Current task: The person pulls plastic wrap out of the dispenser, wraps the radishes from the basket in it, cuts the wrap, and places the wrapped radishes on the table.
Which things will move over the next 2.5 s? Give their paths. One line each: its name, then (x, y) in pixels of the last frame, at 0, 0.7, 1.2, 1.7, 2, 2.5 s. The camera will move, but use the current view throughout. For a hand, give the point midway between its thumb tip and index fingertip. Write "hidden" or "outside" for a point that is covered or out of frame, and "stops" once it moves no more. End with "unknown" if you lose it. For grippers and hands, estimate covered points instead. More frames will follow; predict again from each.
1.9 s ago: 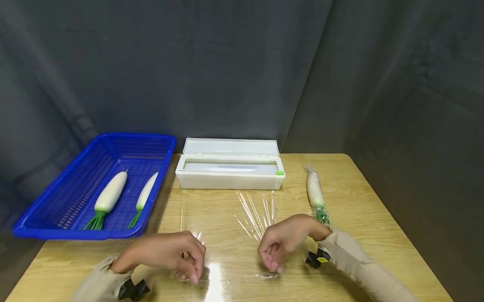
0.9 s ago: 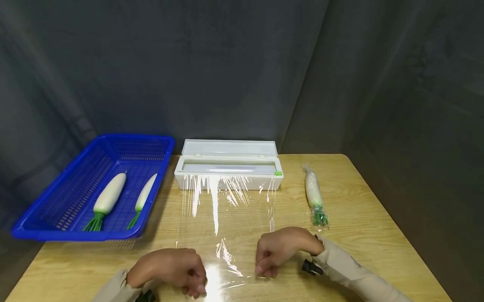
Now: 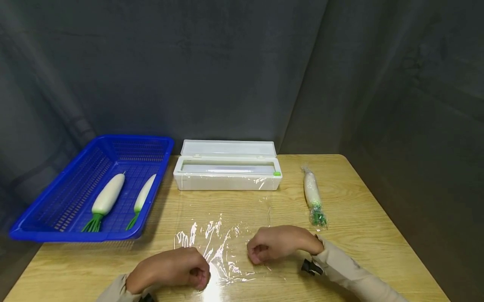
left hand: (201, 291) (210, 277) (212, 237) (205, 220) (192, 207) (159, 186)
right hand: (260, 267) (251, 228) (253, 209) (261, 194) (266, 187) (273, 177)

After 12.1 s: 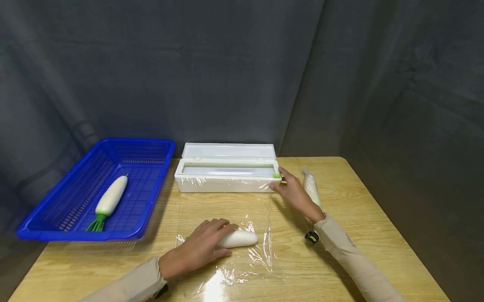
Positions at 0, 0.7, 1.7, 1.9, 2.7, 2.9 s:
sheet of clear plastic wrap: (224, 237) (224, 237) (224, 237) (225, 236) (226, 228) (226, 224)
left hand: (236, 242) (223, 263) (199, 291) (199, 287) (197, 263) (198, 251)
right hand: (279, 177) (273, 199) (281, 282) (280, 277) (283, 256) (282, 248)

